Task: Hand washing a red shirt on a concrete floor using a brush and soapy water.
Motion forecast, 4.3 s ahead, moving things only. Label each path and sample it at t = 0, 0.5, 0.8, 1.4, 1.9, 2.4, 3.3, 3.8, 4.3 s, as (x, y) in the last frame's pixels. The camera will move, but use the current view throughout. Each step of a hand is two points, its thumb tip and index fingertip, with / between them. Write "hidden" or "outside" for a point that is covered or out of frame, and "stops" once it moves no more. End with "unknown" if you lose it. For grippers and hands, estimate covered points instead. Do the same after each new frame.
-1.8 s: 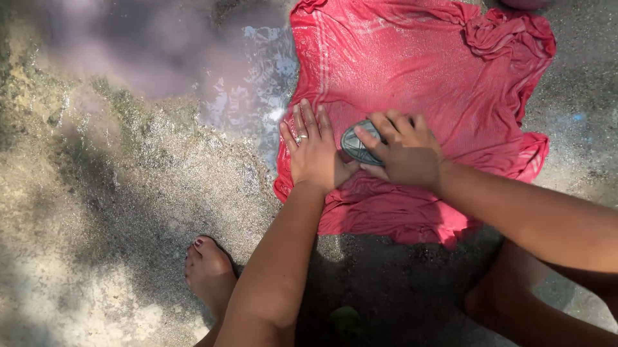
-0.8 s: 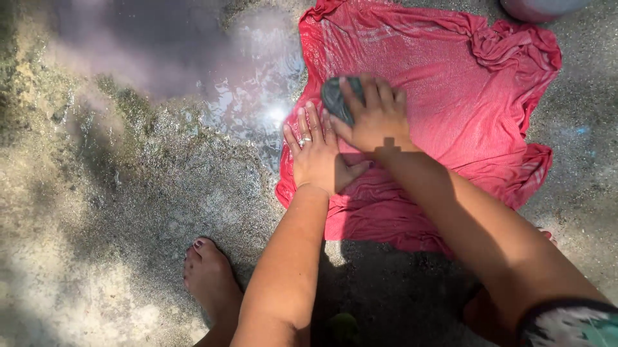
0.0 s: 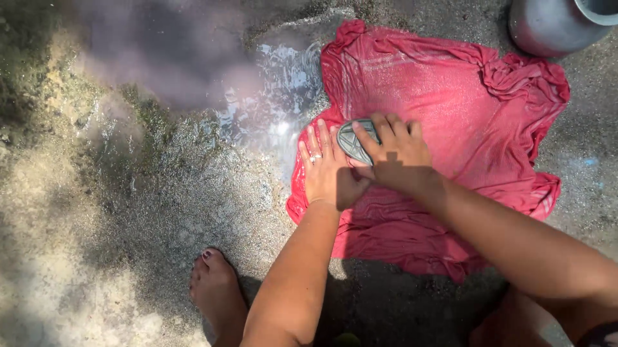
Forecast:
red shirt: (433, 149) (433, 147) (425, 153) (431, 153) (431, 154) (438, 151) (438, 156) (439, 157) (427, 167)
gray scrub brush with green bristles: (373, 142) (381, 138) (365, 102) (392, 156) (381, 141) (387, 118) (402, 144) (413, 102) (425, 100)
left hand: (370, 176)/(330, 124) (371, 172)/(337, 123) (370, 174)/(336, 126) (363, 181)/(337, 123) (371, 182)/(339, 122) (379, 177)/(345, 121) (382, 179)/(343, 121) (380, 173)/(344, 120) (355, 146)/(353, 143)
right hand: (357, 168)/(357, 125) (359, 152)/(364, 109) (341, 116)/(359, 76) (362, 171)/(365, 130) (359, 162)/(363, 123) (366, 141)/(377, 102) (381, 167)/(391, 128) (387, 118)/(409, 78) (400, 111)/(426, 75)

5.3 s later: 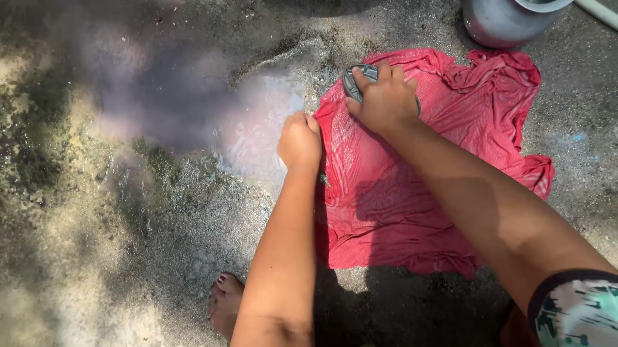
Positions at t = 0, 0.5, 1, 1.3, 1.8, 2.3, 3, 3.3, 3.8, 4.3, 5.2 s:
red shirt: (425, 162) (424, 152) (430, 159) (425, 156) (424, 158) (417, 159) (408, 165) (409, 162) (407, 172) (411, 162) (414, 161)
gray scrub brush with green bristles: (379, 91) (357, 117) (376, 160) (344, 117) (378, 98) (391, 136) (412, 100) (435, 169) (423, 147) (421, 112) (400, 103)
left hand: (309, 117)/(304, 121) (353, 180)/(310, 130) (355, 193)/(312, 143) (356, 191)/(311, 139) (354, 192)/(311, 141) (363, 178)/(320, 130) (379, 190)/(351, 125) (379, 189)/(350, 127) (381, 186)/(352, 124) (382, 182)/(353, 125) (386, 178)/(355, 121)
right hand: (349, 105)/(357, 71) (337, 140)/(335, 108) (363, 184)/(349, 151) (323, 132)/(325, 101) (354, 117)/(363, 83) (371, 155)/(370, 119) (382, 114)/(392, 78) (405, 179)/(399, 145) (402, 168)/(402, 132) (392, 127)/(400, 94) (372, 116)/(381, 82)

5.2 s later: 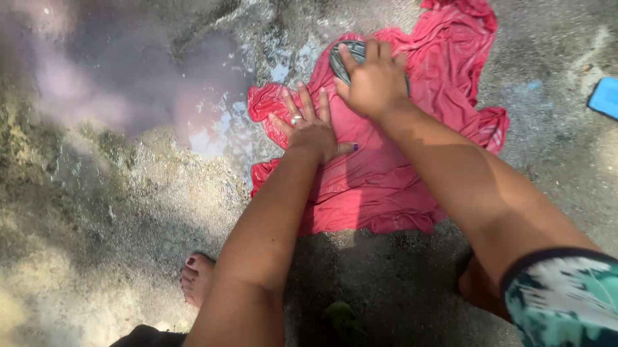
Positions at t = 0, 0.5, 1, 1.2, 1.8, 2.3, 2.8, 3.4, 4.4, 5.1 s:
red shirt: (386, 130) (396, 123) (386, 114) (390, 108) (374, 129) (373, 127) (372, 109) (356, 84) (378, 78) (390, 88)
gray scrub brush with green bristles: (367, 68) (356, 60) (406, 126) (404, 128) (422, 78) (424, 34) (416, 37) (377, 162) (426, 147) (428, 182)
left hand: (358, 152)/(321, 94) (365, 151)/(320, 93) (334, 120)/(330, 119) (328, 101)/(319, 99) (284, 81)/(286, 84) (305, 53)/outside (274, 69)/(264, 61) (312, 168)/(290, 146) (329, 157)/(317, 151) (350, 183)/(332, 150)
right hand: (338, 86)/(344, 47) (330, 84)/(330, 44) (382, 125)/(380, 92) (382, 145)/(376, 103) (393, 96)/(418, 58) (387, 49)/outside (395, 50)/(408, 3) (362, 179)/(350, 143) (391, 184)/(377, 142) (397, 209)/(384, 166)

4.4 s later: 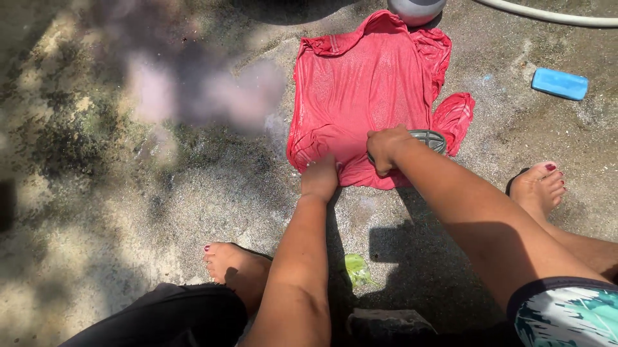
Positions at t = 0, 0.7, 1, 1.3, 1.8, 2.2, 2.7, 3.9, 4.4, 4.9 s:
red shirt: (372, 101) (377, 98) (372, 103) (375, 108) (369, 114) (364, 114) (361, 127) (366, 128) stops
gray scrub brush with green bristles: (410, 145) (413, 166) (414, 169) (429, 170) (425, 146) (368, 143) (363, 124) (372, 164) (368, 155) (359, 137)
left hand: (340, 165)/(331, 164) (355, 175)/(342, 151) (298, 173)/(296, 168) (330, 178)/(333, 171) (346, 169)/(333, 163) (346, 180)/(320, 131) (353, 190)/(321, 139) (348, 183)/(325, 135) (348, 182)/(327, 134) (347, 197)/(330, 141)
right hand: (387, 174)/(375, 147) (392, 188)/(380, 160) (392, 193)/(378, 165) (403, 191)/(399, 182) (397, 179)/(393, 167) (347, 168)/(336, 136) (342, 134)/(346, 110) (361, 179)/(354, 156) (363, 174)/(351, 147) (348, 154)/(345, 126)

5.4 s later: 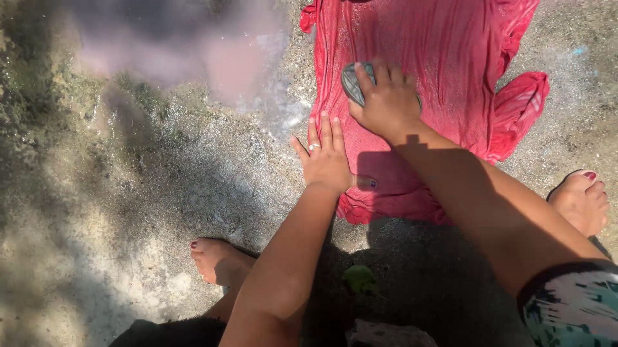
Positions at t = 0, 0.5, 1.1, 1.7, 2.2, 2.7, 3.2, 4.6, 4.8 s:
red shirt: (410, 101) (418, 99) (420, 95) (422, 88) (405, 82) (399, 93) (406, 95) (405, 116) (407, 116)
gray scrub brush with green bristles: (379, 90) (374, 70) (368, 97) (406, 101) (420, 145) (415, 139) (410, 116) (454, 154) (445, 163)
left hand: (374, 189)/(332, 119) (362, 167)/(335, 117) (376, 189)/(326, 127) (380, 181)/(329, 121) (312, 122)/(311, 115) (316, 126)/(308, 121) (353, 126)/(344, 106) (357, 173)/(347, 141) (327, 156)/(324, 148)
right hand: (353, 104)/(360, 65) (346, 87)/(356, 46) (348, 120)/(340, 80) (382, 99)/(399, 59) (402, 142)/(419, 118) (396, 139)/(419, 99) (397, 97)/(396, 96) (420, 169)/(462, 130) (416, 166)/(457, 135)

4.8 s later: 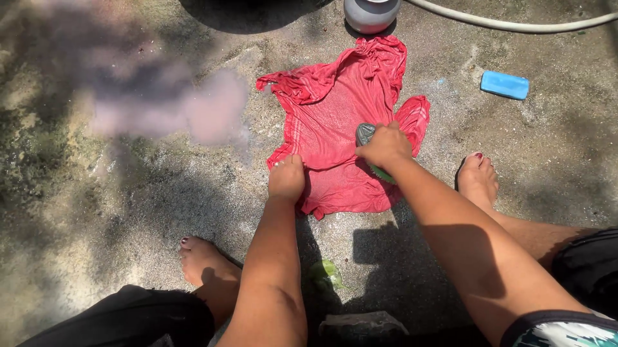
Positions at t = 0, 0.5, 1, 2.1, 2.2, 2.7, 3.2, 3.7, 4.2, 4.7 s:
red shirt: (346, 127) (350, 133) (355, 146) (359, 157) (361, 154) (359, 151) (348, 127) (352, 131) stops
gray scrub brush with green bristles: (378, 152) (341, 141) (337, 143) (347, 159) (347, 159) (347, 159) (325, 124) (326, 148) (324, 151) (312, 164)
left hand: (299, 170)/(296, 166) (295, 167)/(288, 168) (295, 152)/(282, 155) (272, 120)/(273, 121) (268, 118)/(272, 119) (275, 113)/(265, 106) (273, 156)/(273, 157) (270, 163)/(269, 166) (272, 175)/(271, 175) (310, 185)/(261, 161)
right hand: (357, 153)/(380, 132) (328, 150)/(336, 118) (321, 157)/(324, 122) (328, 88)/(327, 93) (329, 85)/(330, 88) (307, 108)/(310, 77) (315, 140)/(310, 101) (315, 170)/(301, 140) (314, 173)/(300, 144) (301, 183)/(287, 159)

